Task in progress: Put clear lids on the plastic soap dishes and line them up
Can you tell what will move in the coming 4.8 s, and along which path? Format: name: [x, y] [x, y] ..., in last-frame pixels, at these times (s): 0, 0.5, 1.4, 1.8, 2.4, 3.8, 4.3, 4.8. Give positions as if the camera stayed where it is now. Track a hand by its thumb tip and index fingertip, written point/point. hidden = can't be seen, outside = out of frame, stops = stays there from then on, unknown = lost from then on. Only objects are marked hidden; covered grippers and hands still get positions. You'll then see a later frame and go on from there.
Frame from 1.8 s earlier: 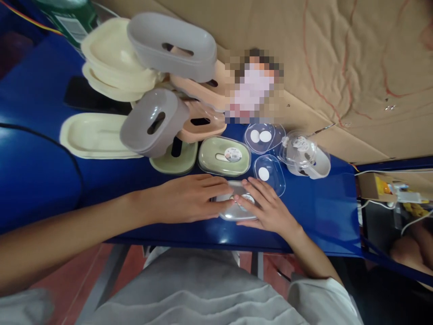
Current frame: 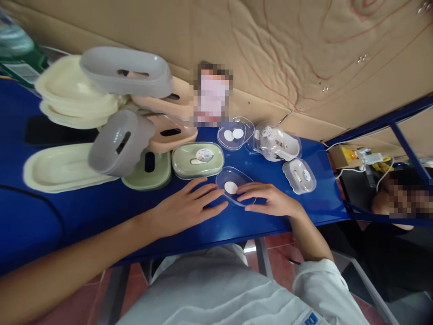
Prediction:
clear lid with round sticker: [235, 187] [239, 186] [224, 199] [226, 201] [225, 206] [225, 206] [232, 185] [195, 227]
gray slotted soap dish: [281, 144] [280, 143] [257, 145] [257, 155] [240, 175] [199, 213] [196, 218] [197, 223]
left hand: [207, 204]/[225, 204] [206, 207]/[221, 202] [208, 197]/[220, 193] [222, 226]/[232, 201] [92, 203]/[82, 184] [183, 238]/[189, 223] [187, 244]/[187, 224] [190, 243]/[174, 206]
right hand: [249, 211]/[240, 202] [289, 153]/[288, 150] [263, 165]/[263, 157] [262, 175]/[263, 167] [249, 193]/[247, 186] [217, 231]/[202, 228] [237, 197]/[234, 178] [210, 238]/[194, 227]

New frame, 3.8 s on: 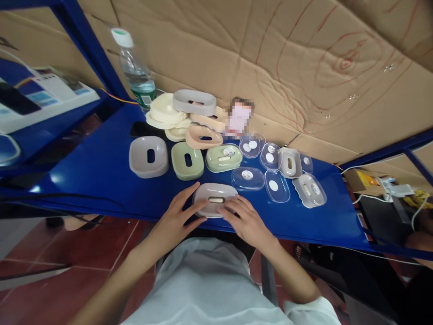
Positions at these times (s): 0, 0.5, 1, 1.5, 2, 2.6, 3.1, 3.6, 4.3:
clear lid with round sticker: [248, 178] [244, 182] [214, 204] [213, 203] [211, 202] [212, 203] [213, 203] [321, 201] [331, 198]
gray slotted soap dish: [216, 200] [213, 204] [214, 208] [213, 206] [211, 206] [211, 207] [213, 206] [320, 205] [330, 200]
green slotted soap dish: [187, 161] [187, 161] [187, 161] [187, 161] [187, 161] [187, 161] [187, 161] [187, 161] [220, 190]
left hand: [201, 216]/[208, 203] [203, 221]/[206, 206] [206, 221]/[201, 187] [205, 220]/[203, 192] [204, 222]/[203, 192] [204, 221]/[204, 193] [206, 222]/[205, 192] [195, 215]/[197, 191] [218, 219]/[230, 210]
right hand: [228, 218]/[216, 212] [247, 195]/[247, 178] [222, 220]/[212, 206] [226, 217]/[206, 210] [216, 222]/[203, 210] [216, 224]/[205, 212] [216, 222]/[212, 200] [305, 217]/[333, 205] [326, 207]/[345, 201]

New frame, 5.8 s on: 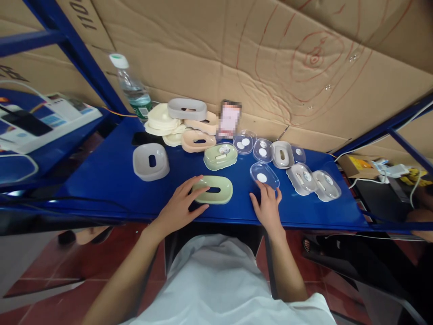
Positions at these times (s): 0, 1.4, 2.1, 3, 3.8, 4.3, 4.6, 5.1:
clear lid with round sticker: [265, 176] [246, 185] [246, 181] [246, 181] [253, 183] [249, 175] stops
green slotted soap dish: [212, 190] [213, 180] [215, 179] [215, 179] [210, 184] [216, 187] [214, 188] [213, 185]
left hand: [206, 204]/[211, 189] [205, 193]/[211, 176] [219, 186]/[218, 147] [219, 194]/[226, 164] [204, 197]/[208, 177] [205, 203]/[213, 190] [206, 204]/[210, 191] [207, 200]/[209, 188]
right hand: [253, 193]/[256, 182] [247, 186]/[242, 183] [232, 186]/[241, 148] [229, 192]/[228, 162] [256, 200]/[250, 177] [250, 190]/[248, 172] [268, 167]/[266, 158] [280, 159]/[278, 158]

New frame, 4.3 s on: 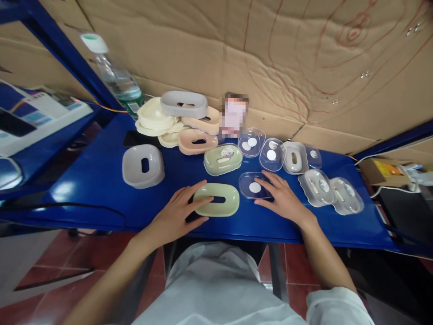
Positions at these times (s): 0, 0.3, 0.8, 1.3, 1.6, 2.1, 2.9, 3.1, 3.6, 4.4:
clear lid with round sticker: [256, 186] [258, 188] [258, 188] [258, 188] [258, 188] [258, 188] [258, 188] [260, 192] [245, 197] [227, 205]
green slotted soap dish: [216, 200] [214, 201] [213, 197] [213, 197] [212, 197] [178, 184] [219, 204] [217, 204] [225, 207] [225, 209]
gray slotted soap dish: [294, 158] [294, 158] [294, 154] [298, 152] [300, 150] [296, 158] stops
cream soap dish tray: hidden hidden hidden [287, 157] [287, 151] [246, 179] hidden hidden hidden hidden
left hand: [204, 216]/[213, 201] [204, 218]/[210, 203] [206, 213]/[209, 198] [205, 212]/[208, 197] [206, 213]/[209, 198] [163, 209]/[171, 191] [206, 222]/[215, 207] [204, 222]/[212, 206] [218, 222]/[213, 191] [220, 225]/[215, 193]
right hand: [255, 202]/[254, 180] [278, 175]/[276, 163] [291, 164]/[289, 162] [298, 161]/[296, 156] [290, 161]/[289, 160] [256, 201]/[252, 197] [235, 219]/[228, 201] [240, 215]/[237, 195] [261, 208]/[270, 192] [232, 219]/[234, 194]

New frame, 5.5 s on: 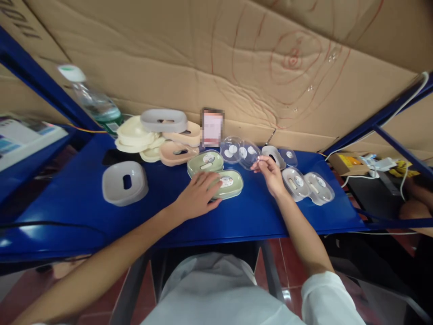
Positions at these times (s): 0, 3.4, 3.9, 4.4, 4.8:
gray slotted soap dish: [125, 182] [125, 182] [130, 180] [160, 194] [161, 193]
gray slotted soap dish: [273, 156] [273, 156] [273, 156] [268, 153] [263, 196]
clear lid with round sticker: [249, 155] [239, 162] stops
left hand: [220, 196]/[224, 185] [209, 187]/[206, 168] [145, 199]/[142, 183] [169, 211]/[167, 197] [165, 208]/[166, 198]

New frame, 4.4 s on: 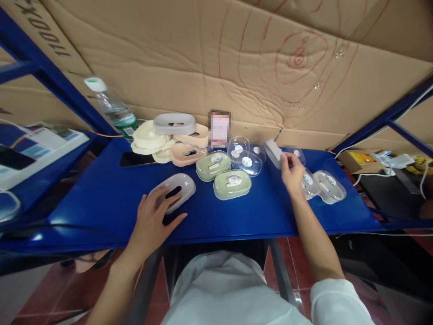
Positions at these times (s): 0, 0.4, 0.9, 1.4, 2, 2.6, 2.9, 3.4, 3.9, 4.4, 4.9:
gray slotted soap dish: [173, 192] [174, 192] [159, 187] [156, 189] [156, 189] [160, 188] [184, 195] [214, 215] [207, 213] [206, 214] [207, 217]
gray slotted soap dish: [275, 153] [270, 195] [270, 191] [271, 181] stops
cream soap dish tray: [150, 135] [150, 135] [150, 135] [148, 131] [121, 156] [114, 217] [158, 230] hidden hidden hidden hidden
left hand: [181, 209]/[178, 196] [177, 206]/[178, 197] [174, 194]/[173, 187] [167, 144]/[153, 133] [131, 176]/[121, 172] [109, 246]/[110, 237] [140, 260]/[147, 254] [208, 237]/[211, 208] [206, 234]/[198, 199] [205, 233]/[196, 200] [208, 234]/[206, 205]
right hand: [282, 155]/[280, 154] [293, 192]/[287, 186] [262, 200]/[257, 185] [227, 194]/[220, 186] [218, 211]/[206, 210] [172, 195]/[170, 188] [199, 208]/[195, 199] [234, 227]/[221, 223] [224, 224]/[213, 221] [222, 229]/[215, 216] [228, 221]/[222, 208]

